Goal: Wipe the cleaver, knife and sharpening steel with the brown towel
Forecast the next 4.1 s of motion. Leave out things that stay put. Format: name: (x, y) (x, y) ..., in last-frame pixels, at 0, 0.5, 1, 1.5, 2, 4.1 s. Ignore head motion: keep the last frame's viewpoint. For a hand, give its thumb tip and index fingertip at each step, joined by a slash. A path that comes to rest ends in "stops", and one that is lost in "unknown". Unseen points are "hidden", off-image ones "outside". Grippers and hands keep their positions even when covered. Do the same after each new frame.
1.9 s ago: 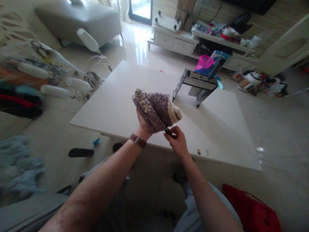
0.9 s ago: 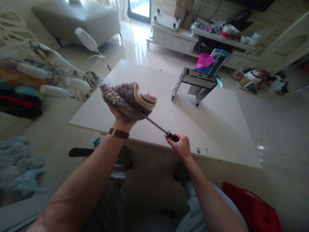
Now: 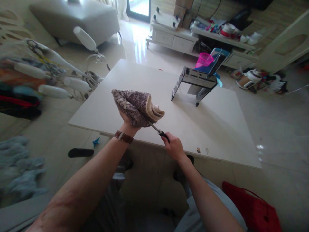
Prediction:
brown towel: (137, 108) (130, 102) (151, 108) (133, 106) (142, 105) hidden
black-handled sharpening steel: (154, 127) (154, 117) (154, 116) (153, 125) (158, 111) (167, 109)
left hand: (121, 101)/(145, 97) (111, 93)/(138, 85) (134, 100)/(151, 93) (115, 98)/(138, 92) (125, 95)/(145, 87) unknown
right hand: (162, 137)/(162, 140) (169, 136)/(169, 140) (163, 132)/(163, 136) (162, 137)/(166, 142) (167, 131)/(169, 137) (169, 129)/(171, 134)

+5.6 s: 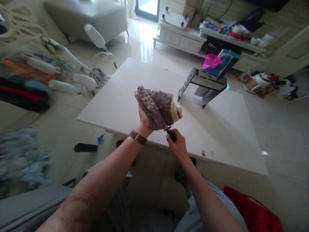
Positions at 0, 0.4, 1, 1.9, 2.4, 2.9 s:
brown towel: hidden (149, 107) (142, 104) (138, 104) (136, 104) hidden
black-handled sharpening steel: (161, 117) (160, 125) (165, 119) (162, 126) (160, 124) (160, 115)
right hand: (168, 136)/(169, 138) (167, 137)/(168, 138) (177, 139)/(178, 142) (167, 137)/(169, 141) (174, 138)/(176, 143) (169, 133)/(172, 134)

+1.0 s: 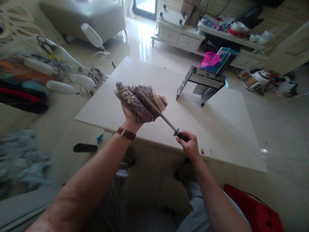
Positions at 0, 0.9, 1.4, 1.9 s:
brown towel: (139, 103) (135, 103) (133, 103) hidden
black-handled sharpening steel: (163, 117) (160, 125) (158, 123) (158, 114)
right hand: (176, 138)/(177, 140) (165, 135)/(168, 140) (172, 137)/(175, 141) (168, 131)/(170, 133)

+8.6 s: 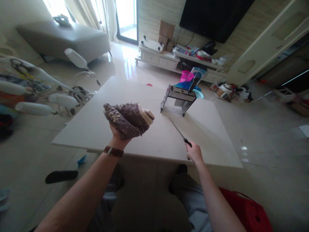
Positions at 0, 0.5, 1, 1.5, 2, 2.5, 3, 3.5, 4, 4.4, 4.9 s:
brown towel: hidden hidden (139, 127) (142, 130) (167, 140) (166, 136) (169, 137) (168, 136) (166, 140) (167, 142) (174, 138)
black-handled sharpening steel: (181, 134) (201, 136) (199, 137) (199, 136) (200, 140) stops
right hand: (186, 144)/(185, 146) (200, 148)/(198, 147) (199, 148)/(198, 147) (199, 141)/(200, 140) (193, 133)/(175, 138) (179, 135)/(174, 132) (183, 135)/(179, 130) (184, 134)/(179, 129) (178, 136)/(174, 135) (177, 140)/(176, 138) (188, 137)/(183, 135)

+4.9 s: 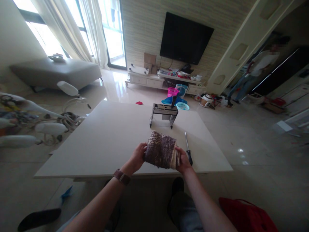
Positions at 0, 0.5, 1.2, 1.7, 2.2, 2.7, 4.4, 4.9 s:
brown towel: (161, 151) (166, 145) (181, 144) (180, 143) (177, 142) (179, 141) (177, 141) (180, 139)
black-handled cleaver: (166, 117) (166, 117) (171, 105) (172, 101) (162, 112) (148, 127) (130, 145) (142, 140)
left hand: (147, 144)/(150, 146) (147, 143)/(144, 142) (181, 106)/(179, 100) (181, 98)/(180, 90) unknown
right hand: (174, 148)/(169, 146) (177, 144)/(172, 142) (188, 143)/(184, 139) (187, 140)/(182, 137) (185, 140)/(180, 137) (186, 140)/(182, 137) (185, 139)/(180, 136) (187, 139)/(184, 135)

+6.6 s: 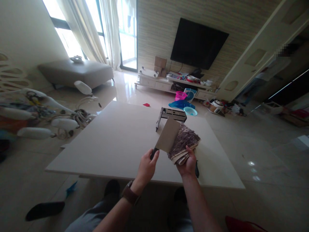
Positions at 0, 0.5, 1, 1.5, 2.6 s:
brown towel: (184, 143) (181, 146) (178, 149) (177, 150) (191, 147)
black-handled cleaver: (167, 137) (166, 137) (166, 139) (166, 140) (169, 150)
left hand: (159, 151)/(156, 159) (158, 151)/(156, 159) (158, 154)/(155, 160) (159, 155)/(155, 161) (159, 159)/(154, 165)
right hand: (186, 146)/(183, 141) (181, 147)/(177, 143) (174, 150)/(175, 145) (172, 150)/(175, 142) (186, 145)/(192, 141)

